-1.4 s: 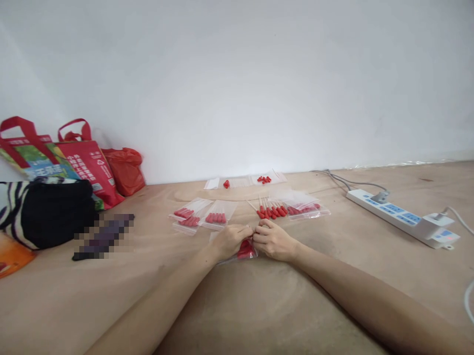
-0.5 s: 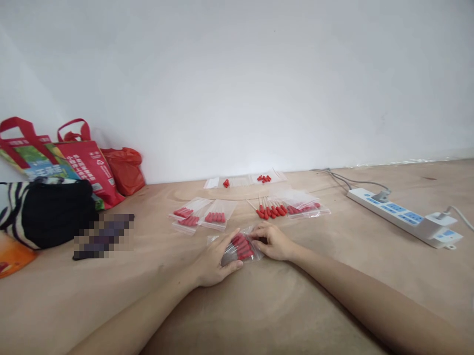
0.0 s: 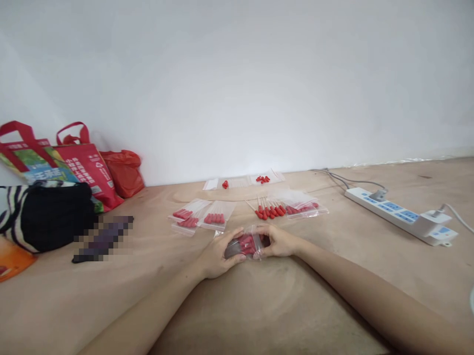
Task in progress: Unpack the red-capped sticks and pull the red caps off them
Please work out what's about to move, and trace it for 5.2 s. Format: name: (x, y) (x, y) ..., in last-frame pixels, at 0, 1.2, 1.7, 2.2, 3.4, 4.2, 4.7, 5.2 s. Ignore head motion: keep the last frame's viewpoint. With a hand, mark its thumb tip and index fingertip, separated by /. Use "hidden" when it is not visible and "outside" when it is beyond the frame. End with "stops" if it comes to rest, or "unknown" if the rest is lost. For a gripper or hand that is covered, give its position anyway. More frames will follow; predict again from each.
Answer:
red-capped sticks: hidden (266, 229) (276, 199) (250, 212) hidden hidden hidden hidden
red-capped sticks: hidden (244, 241) (244, 240) (241, 241) (246, 245) (256, 245) (275, 215) (252, 205)
left hand: (243, 257)/(244, 230) (238, 254)/(241, 236) (236, 253)/(239, 235) (236, 254)/(239, 236) (240, 255)/(242, 233) (238, 252)/(244, 235) (236, 258)/(246, 241) (238, 262)/(245, 242)

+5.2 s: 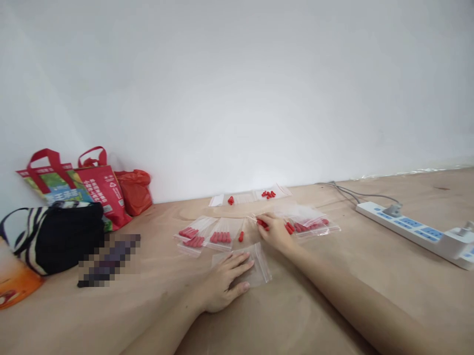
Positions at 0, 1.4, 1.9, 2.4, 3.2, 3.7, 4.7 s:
clear zip bag: (252, 267) (291, 208) (299, 214) stops
clear zip bag: (317, 223) hidden (319, 219) (304, 231) (253, 270) stops
red-capped sticks: (261, 223) (251, 233) (251, 233) (251, 233) (251, 233) hidden hidden
left hand: (248, 286)/(255, 263) (246, 272)/(250, 251) (245, 273)/(249, 255) (245, 273)/(249, 259) (251, 282)/(251, 251) (251, 255)/(262, 247) (257, 250)/(264, 257)
right hand: (260, 226)/(254, 220) (299, 207)/(304, 200) (327, 213)/(334, 218) unknown

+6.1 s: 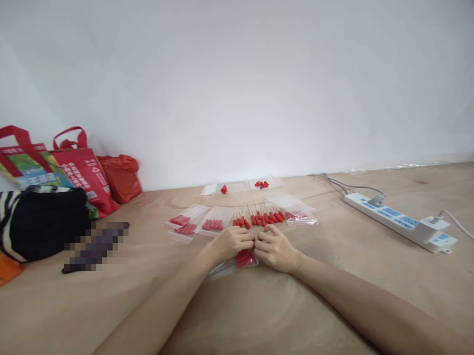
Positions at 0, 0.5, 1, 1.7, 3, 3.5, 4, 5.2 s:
clear zip bag: (237, 260) (233, 260) (242, 254) (247, 253) (246, 254) (245, 254) stops
red-capped sticks: hidden hidden hidden hidden (265, 250) (288, 219) (258, 208) hidden
left hand: (252, 244)/(249, 249) (245, 235)/(251, 237) (246, 266)/(245, 237) (248, 268)/(248, 241) (247, 265)/(248, 245) stops
right hand: (254, 246)/(260, 254) (259, 245)/(263, 251) (259, 247)/(252, 251) (259, 270)/(256, 250) (265, 265)/(262, 257) (290, 220)/(291, 218) (260, 212)/(255, 211) (253, 257)/(252, 250)

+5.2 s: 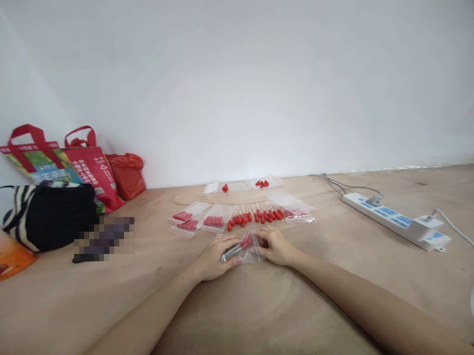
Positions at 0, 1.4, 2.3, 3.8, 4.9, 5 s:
clear zip bag: (241, 250) (245, 252) (239, 257) (296, 205) stops
clear zip bag: (295, 213) (295, 213) (295, 213) (293, 213) (286, 239) (278, 239)
red-capped sticks: (244, 244) (280, 223) (257, 215) hidden hidden hidden
left hand: (242, 260)/(246, 241) (242, 265)/(242, 242) (228, 244)/(223, 246) (228, 244)/(230, 233) (263, 252)/(258, 221) (267, 246)/(265, 229)
right hand: (251, 251)/(251, 245) (282, 226)/(281, 222) (259, 217)/(254, 213) (293, 217)/(292, 220) (288, 220)/(290, 223) (282, 219)/(283, 223)

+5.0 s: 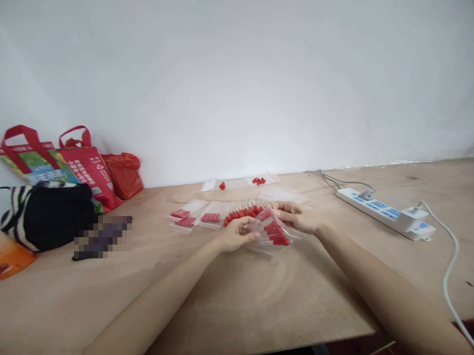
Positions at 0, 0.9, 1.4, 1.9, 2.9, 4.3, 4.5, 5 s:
clear zip bag: (270, 232) (241, 245) (241, 244) (240, 243) (234, 245) (240, 239) stops
left hand: (261, 240)/(259, 224) (247, 232)/(257, 231) (246, 233)/(250, 238) (242, 231)/(246, 236) (233, 233)/(243, 240) (239, 246)/(243, 231) stops
right hand: (274, 213)/(276, 217) (246, 240)/(253, 220) (245, 239)/(252, 223) (251, 234)/(250, 231) (253, 242)/(253, 247) (244, 251)/(243, 240) (244, 244)/(243, 239) (246, 243)/(243, 236)

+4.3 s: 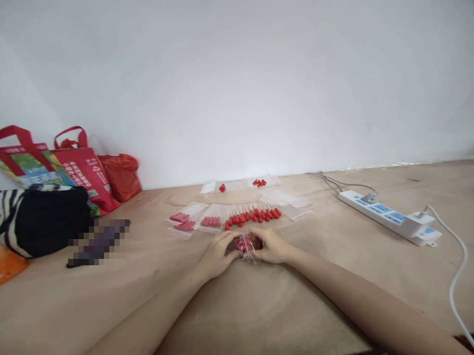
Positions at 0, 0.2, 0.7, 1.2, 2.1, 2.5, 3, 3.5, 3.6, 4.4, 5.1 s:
clear zip bag: (242, 246) (242, 246) (242, 245) (243, 246) (243, 248) (242, 247) (242, 249) (245, 247) (245, 247) (249, 252) (252, 250)
red-capped sticks: hidden (258, 240) (256, 236) (280, 219) (255, 211) hidden hidden hidden hidden hidden hidden
red-capped sticks: hidden hidden hidden (243, 249) (242, 250) (243, 250) (247, 249) (258, 239) (260, 237) (261, 212) (260, 213)
left hand: (240, 252)/(245, 237) (242, 252)/(245, 235) (243, 252)/(246, 237) (238, 254)/(241, 236) (238, 256)/(241, 238) (239, 255)/(242, 235) (240, 256)/(242, 235) (240, 257)/(242, 236) (240, 257)/(242, 236) (243, 264)/(254, 251) (238, 253)/(245, 241)
right hand: (246, 258)/(245, 246) (246, 250)/(245, 245) (248, 249)/(245, 241) (282, 224)/(279, 218) (249, 213)/(250, 211) (254, 250)/(251, 245) (250, 254)/(246, 250) (255, 245)/(250, 243) (260, 241)/(256, 237) (259, 211)/(259, 210) (253, 236)/(259, 238)

